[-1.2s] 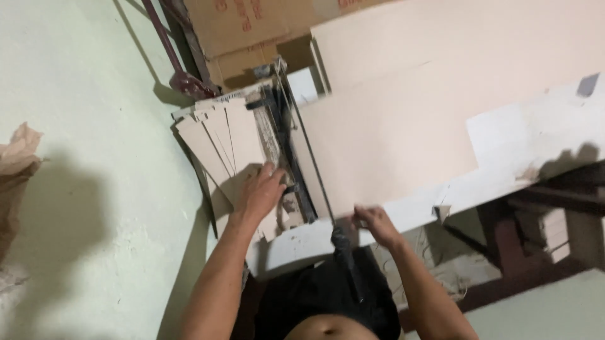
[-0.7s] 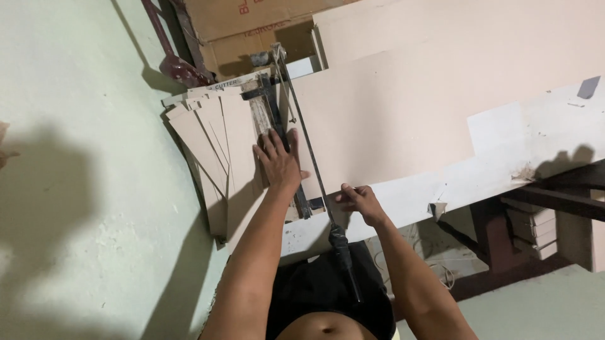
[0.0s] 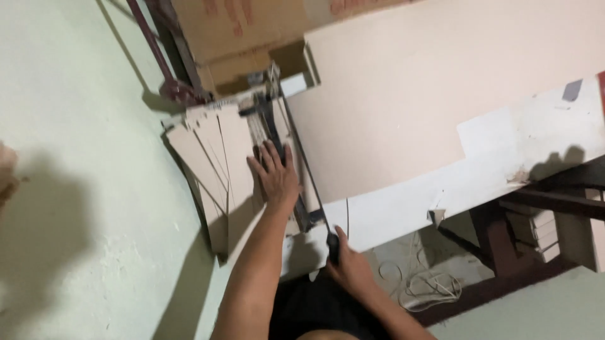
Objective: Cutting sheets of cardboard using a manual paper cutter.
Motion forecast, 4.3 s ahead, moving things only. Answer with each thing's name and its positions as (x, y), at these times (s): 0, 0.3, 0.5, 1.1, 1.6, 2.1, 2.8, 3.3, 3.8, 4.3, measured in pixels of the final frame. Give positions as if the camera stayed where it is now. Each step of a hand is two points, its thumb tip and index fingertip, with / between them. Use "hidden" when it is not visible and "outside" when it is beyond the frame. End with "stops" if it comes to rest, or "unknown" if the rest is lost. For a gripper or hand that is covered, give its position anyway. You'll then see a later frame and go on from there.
beige cardboard sheet: (373, 132) (373, 132) (381, 130) (371, 126) (371, 131) (371, 131) (373, 135) (357, 135) (363, 132) (363, 132)
narrow beige cardboard strip: (295, 156) (291, 148) (248, 158) (239, 160) (239, 160) (239, 160) hidden hidden hidden hidden
narrow beige cardboard strip: hidden hidden hidden hidden (296, 152) (289, 148) (247, 160) (239, 164) (239, 164) hidden
left hand: (298, 182)/(289, 142) (296, 175)/(299, 179) (284, 216)/(282, 220) (305, 190)/(288, 148) (304, 190)/(288, 146) (298, 175)/(307, 171) (273, 223)/(277, 213) (303, 190)/(285, 146) (305, 188)/(286, 143) (287, 174)/(288, 176)
right hand: (327, 258)/(335, 223) (355, 213)/(358, 209) (379, 173)/(382, 182) (353, 185)/(351, 200) (334, 251)/(333, 220) (355, 205)/(353, 205) (355, 190)/(351, 200) (341, 202)/(344, 207) (325, 247)/(331, 221) (345, 241)/(345, 219)

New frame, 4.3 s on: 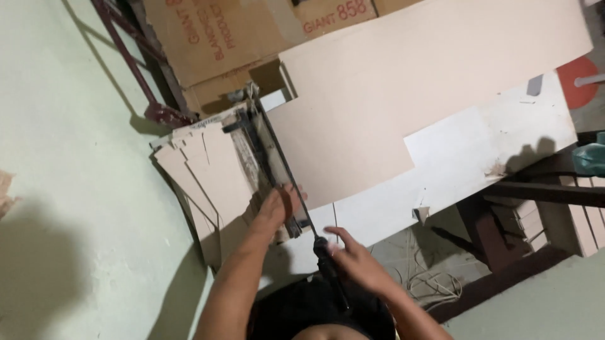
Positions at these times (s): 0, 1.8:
left hand: (274, 184)/(276, 186) (292, 201)/(302, 196)
right hand: (327, 241)/(330, 222) (338, 219)/(327, 227)

